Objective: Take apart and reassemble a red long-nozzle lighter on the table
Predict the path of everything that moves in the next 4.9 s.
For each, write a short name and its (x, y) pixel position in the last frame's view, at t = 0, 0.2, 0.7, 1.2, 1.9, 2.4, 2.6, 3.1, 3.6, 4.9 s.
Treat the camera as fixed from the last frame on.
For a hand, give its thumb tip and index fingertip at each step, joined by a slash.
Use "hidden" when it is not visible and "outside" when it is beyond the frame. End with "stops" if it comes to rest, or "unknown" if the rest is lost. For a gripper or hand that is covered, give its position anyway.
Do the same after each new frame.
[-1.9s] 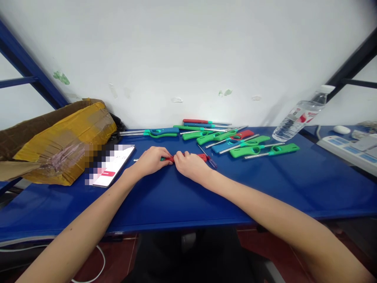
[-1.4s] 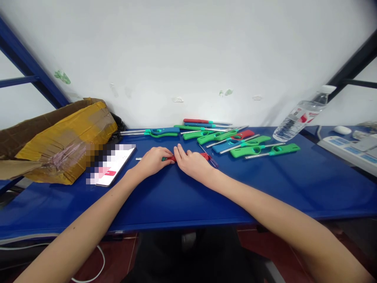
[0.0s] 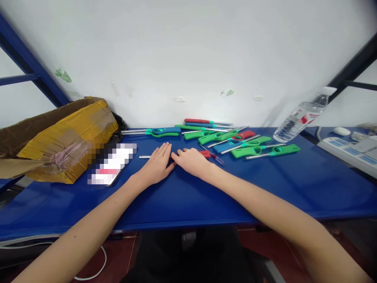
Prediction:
red lighter body with teal trigger: (197, 156) (197, 156) (197, 157) (197, 157) (197, 157) (186, 157) (186, 157) (189, 157) (185, 158) (185, 158)
red lighter casing cover: (204, 153) (204, 154) (203, 155) (203, 155) (203, 155) (188, 152) (189, 151) (187, 146) (188, 146) (185, 150)
metal lighter nozzle: (146, 156) (146, 155) (146, 155) (146, 155) (147, 155) (146, 155) (145, 155) (147, 155) (146, 155) (137, 157)
left hand: (175, 162)/(172, 146) (173, 163)/(168, 148) (174, 164)/(170, 150) (174, 164)/(169, 150) (174, 164)/(169, 150) (176, 163)/(169, 150) (174, 160)/(171, 149) (176, 159)/(177, 155) (175, 156)/(177, 154) (169, 152)/(170, 149)
right hand: (179, 158)/(176, 156) (178, 157)/(177, 157) (179, 157)/(178, 156) (179, 156)/(178, 155) (178, 155)/(176, 154) (191, 158)/(191, 153) (190, 157)/(188, 153) (192, 148)/(188, 146) (191, 144)/(191, 147) (191, 155)/(194, 155)

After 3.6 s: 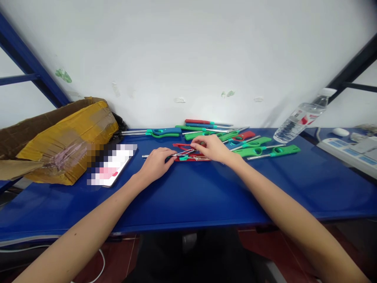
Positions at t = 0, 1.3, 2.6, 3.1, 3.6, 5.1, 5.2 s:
metal lighter nozzle: (147, 156) (138, 157) (137, 161) (136, 160) (137, 158) stops
clear fuel cartridge: (199, 156) (192, 155) (193, 144) (192, 148) stops
left hand: (175, 157)/(178, 155) (170, 153)/(171, 150) (166, 148)/(171, 145) (166, 148)/(171, 147) (167, 149)/(172, 148) (165, 148)/(174, 145) (165, 147)/(173, 144)
right hand: (192, 145)/(192, 148) (192, 156)/(195, 156) (197, 146)/(196, 145) (196, 146)/(194, 148) (198, 142)/(198, 148) (197, 147)/(195, 150) (198, 146)/(196, 149)

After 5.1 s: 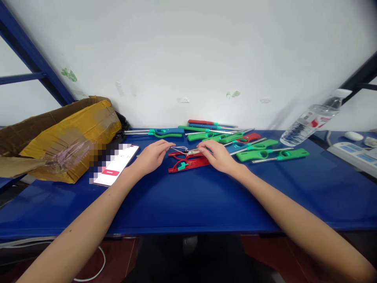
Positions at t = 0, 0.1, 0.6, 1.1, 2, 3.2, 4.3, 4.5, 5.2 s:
metal lighter nozzle: (138, 156) (139, 156) (141, 156) (142, 156) (146, 156) (138, 157) stops
left hand: (168, 149)/(176, 146) (167, 148)/(176, 145) (171, 152)/(176, 149) (174, 154)/(178, 153) (182, 156)/(183, 157) (172, 158)/(175, 155) stops

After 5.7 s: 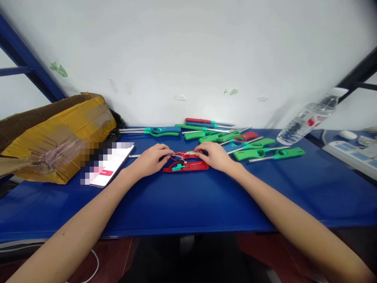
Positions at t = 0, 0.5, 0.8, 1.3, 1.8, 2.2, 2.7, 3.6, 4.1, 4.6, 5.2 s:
left hand: (169, 157)/(175, 156) (170, 157)/(176, 152) (171, 158)/(175, 152) (173, 155)/(178, 150) (180, 157)/(182, 154) (177, 153)/(181, 150) (178, 153)/(181, 151) (183, 153)/(182, 152) (186, 154)/(185, 155) stops

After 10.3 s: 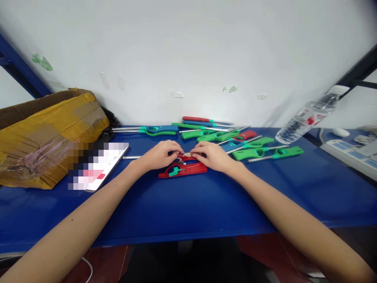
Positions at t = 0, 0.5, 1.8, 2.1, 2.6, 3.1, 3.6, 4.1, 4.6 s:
left hand: (177, 153)/(185, 156) (174, 155)/(185, 157) (173, 163)/(175, 156) stops

